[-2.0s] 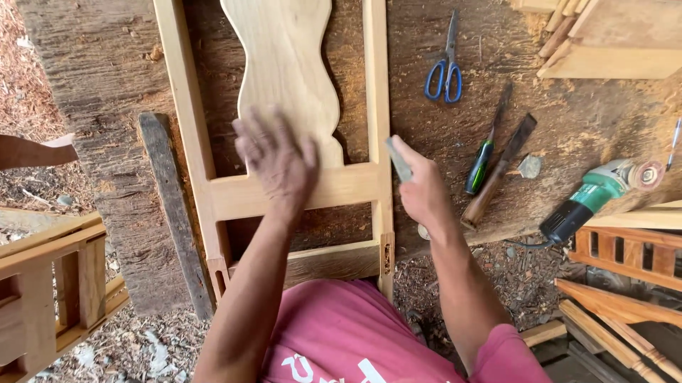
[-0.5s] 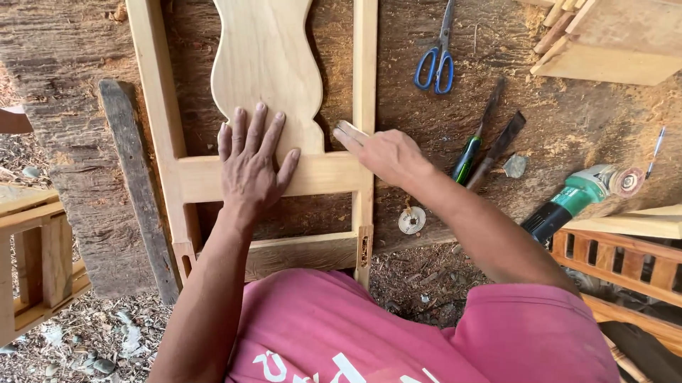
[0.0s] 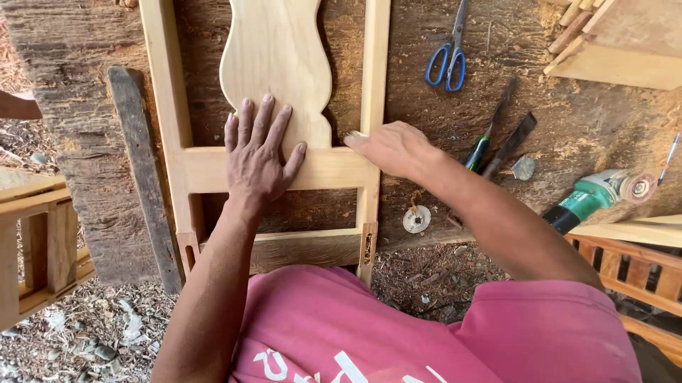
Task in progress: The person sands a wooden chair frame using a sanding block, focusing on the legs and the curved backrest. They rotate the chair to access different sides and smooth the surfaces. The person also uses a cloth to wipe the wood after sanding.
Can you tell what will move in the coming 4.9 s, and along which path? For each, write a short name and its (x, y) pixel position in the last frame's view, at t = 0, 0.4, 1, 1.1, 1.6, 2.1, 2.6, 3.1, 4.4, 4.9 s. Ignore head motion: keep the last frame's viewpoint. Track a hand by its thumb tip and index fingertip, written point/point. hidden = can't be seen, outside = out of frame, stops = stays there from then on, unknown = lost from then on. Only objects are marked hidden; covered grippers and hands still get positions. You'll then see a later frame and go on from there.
small gray sanding block: (357, 138) (370, 145) (357, 128) (355, 125) (358, 136) (366, 120) (357, 15) (372, 123) (330, 102) (317, 94)
left hand: (304, 148)/(289, 107) (305, 149)/(288, 107) (306, 149)/(288, 107) (306, 148)/(288, 106) (305, 148)/(287, 107) (303, 146)/(285, 107) (302, 142)/(285, 104) (334, 113)/(296, 57) (175, 105)/(119, 84) (177, 107)/(122, 85)
right hand: (395, 143)/(375, 143) (389, 166)/(357, 145) (372, 147)/(361, 138) (371, 137)/(374, 144) (373, 139)/(373, 148) (388, 145)/(353, 124) (354, 17)/(357, 11) (367, 138)/(372, 94) (326, 107)/(345, 87) (306, 112)/(333, 88)

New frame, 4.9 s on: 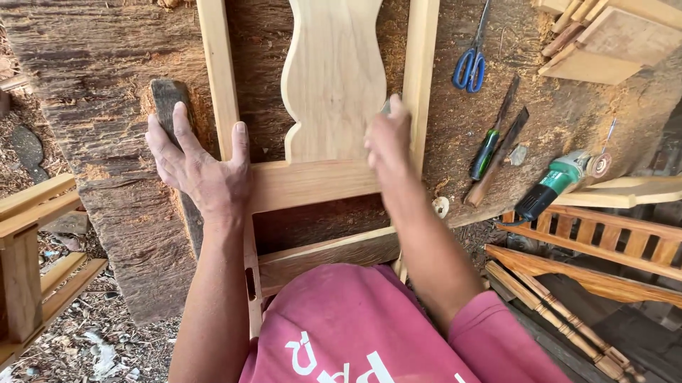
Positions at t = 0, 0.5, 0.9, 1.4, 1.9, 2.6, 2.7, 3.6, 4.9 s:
small gray sanding block: (387, 107) (382, 112) (388, 121) (393, 127) (389, 122) (398, 133) (396, 131) (328, 103) (262, 118)
right hand: (381, 127)/(396, 100) (369, 131)/(400, 92) (390, 111)/(384, 114) (398, 134)/(384, 120) (402, 135)/(386, 123) (408, 145)/(387, 133) (406, 142)/(388, 132) (384, 129)/(340, 113) (316, 103)/(268, 121)

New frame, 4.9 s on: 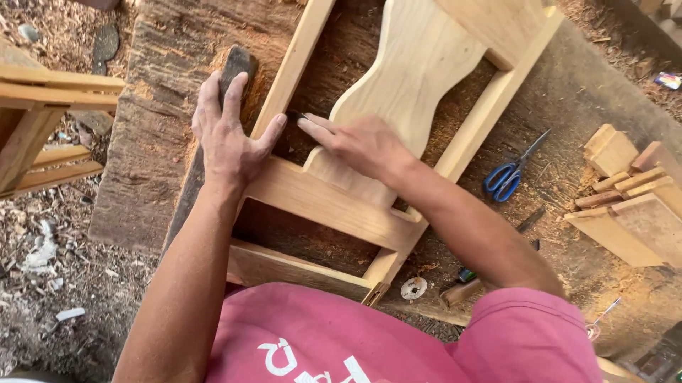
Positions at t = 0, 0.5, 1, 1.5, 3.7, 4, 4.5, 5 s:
small gray sanding block: (299, 118) (316, 120) (320, 133) (338, 133) (222, 233) (229, 226) (265, 174) outside
left hand: (283, 119)/(244, 75) (286, 121)/(245, 77) (283, 127)/(241, 93) (213, 287)/(185, 266) unknown
right hand: (352, 131)/(303, 123) (360, 143)/(319, 126) (357, 153)/(315, 143) (380, 138)/(334, 135) (215, 255)/(200, 237) (218, 259)/(207, 234) (238, 167)/(274, 158) outside

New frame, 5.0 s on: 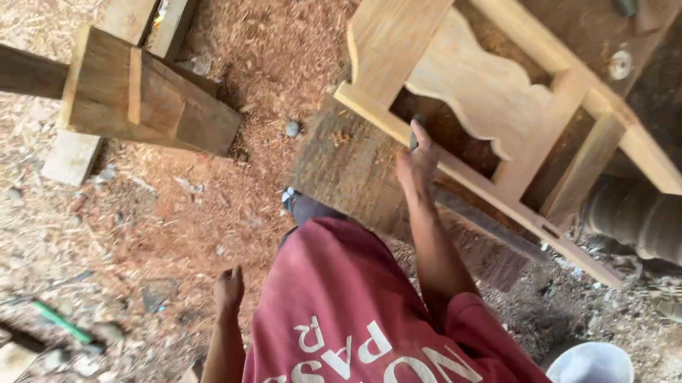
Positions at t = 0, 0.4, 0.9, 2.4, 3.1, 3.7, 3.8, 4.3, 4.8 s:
small gray sanding block: (415, 134) (414, 130) (405, 100) (435, 105) (403, 100) (411, 89) (415, 100) (404, 96) (405, 99)
left hand: (239, 264)/(243, 280) (207, 216)/(205, 225) (144, 137)/(140, 157) outside outside/(257, 0) (285, 6)/(271, 9) (281, 10)/(267, 12) (279, 6)/(265, 10) (263, 16)/(251, 20)
right hand: (407, 152)/(414, 122) (403, 155)/(408, 129) (375, 128)/(408, 97) (397, 112)/(435, 99) (377, 111)/(410, 93) (393, 103)/(405, 90) (398, 120)/(412, 97) (395, 112)/(401, 98) (382, 109)/(393, 103)

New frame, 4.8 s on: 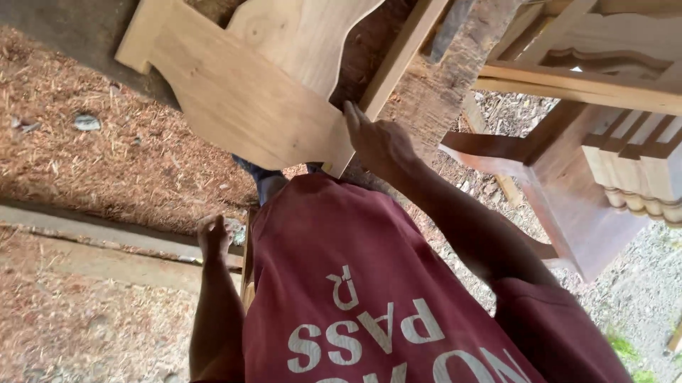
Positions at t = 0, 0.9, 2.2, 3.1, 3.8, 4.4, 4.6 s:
small gray sanding block: (351, 109) (364, 102) (360, 116) (359, 113) (331, 81) (334, 76) (326, 79)
left hand: (223, 214)/(224, 220) (215, 212)/(214, 219) (218, 203)/(218, 211) (144, 172)/(151, 178) outside outside outside
right hand: (367, 144)/(354, 123) (385, 118)/(368, 108) (370, 151)/(356, 128) (373, 136)/(367, 134) (323, 116)/(332, 85) (317, 111)/(335, 77) (313, 108)/(331, 75)

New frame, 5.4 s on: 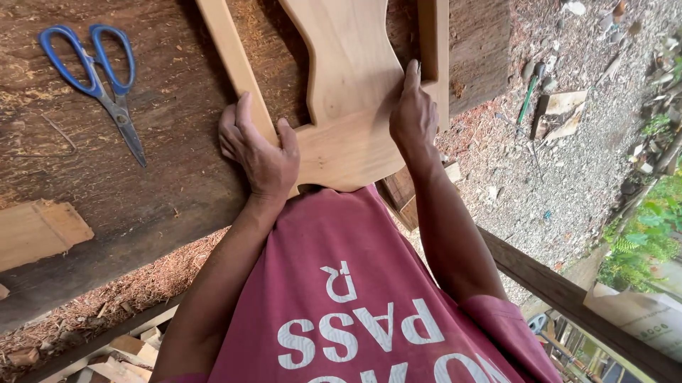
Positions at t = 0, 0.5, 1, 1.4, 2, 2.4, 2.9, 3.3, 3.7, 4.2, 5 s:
small gray sanding block: (413, 67) (421, 64) (413, 77) (414, 84) (416, 86) (440, 92) (416, 82) (415, 82) (428, 82) (418, 81) (311, 114)
left hand: (281, 124)/(245, 97) (282, 124)/(249, 96) (283, 123)/(249, 95) (283, 123)/(251, 95) (284, 123)/(251, 96) (286, 125)/(252, 96) (288, 127)/(254, 97) (289, 128)/(256, 99) (289, 128)/(256, 99) (284, 127)/(256, 100) (278, 138)/(232, 123)
right hand: (416, 109)/(420, 63) (430, 91)/(403, 59) (420, 115)/(407, 73) (433, 107)/(404, 82) (435, 108)/(413, 96) (467, 125)/(434, 104) (422, 113)/(406, 87) (419, 110)/(407, 87) (439, 118)/(415, 88) (426, 125)/(414, 82) (336, 137)/(323, 133)

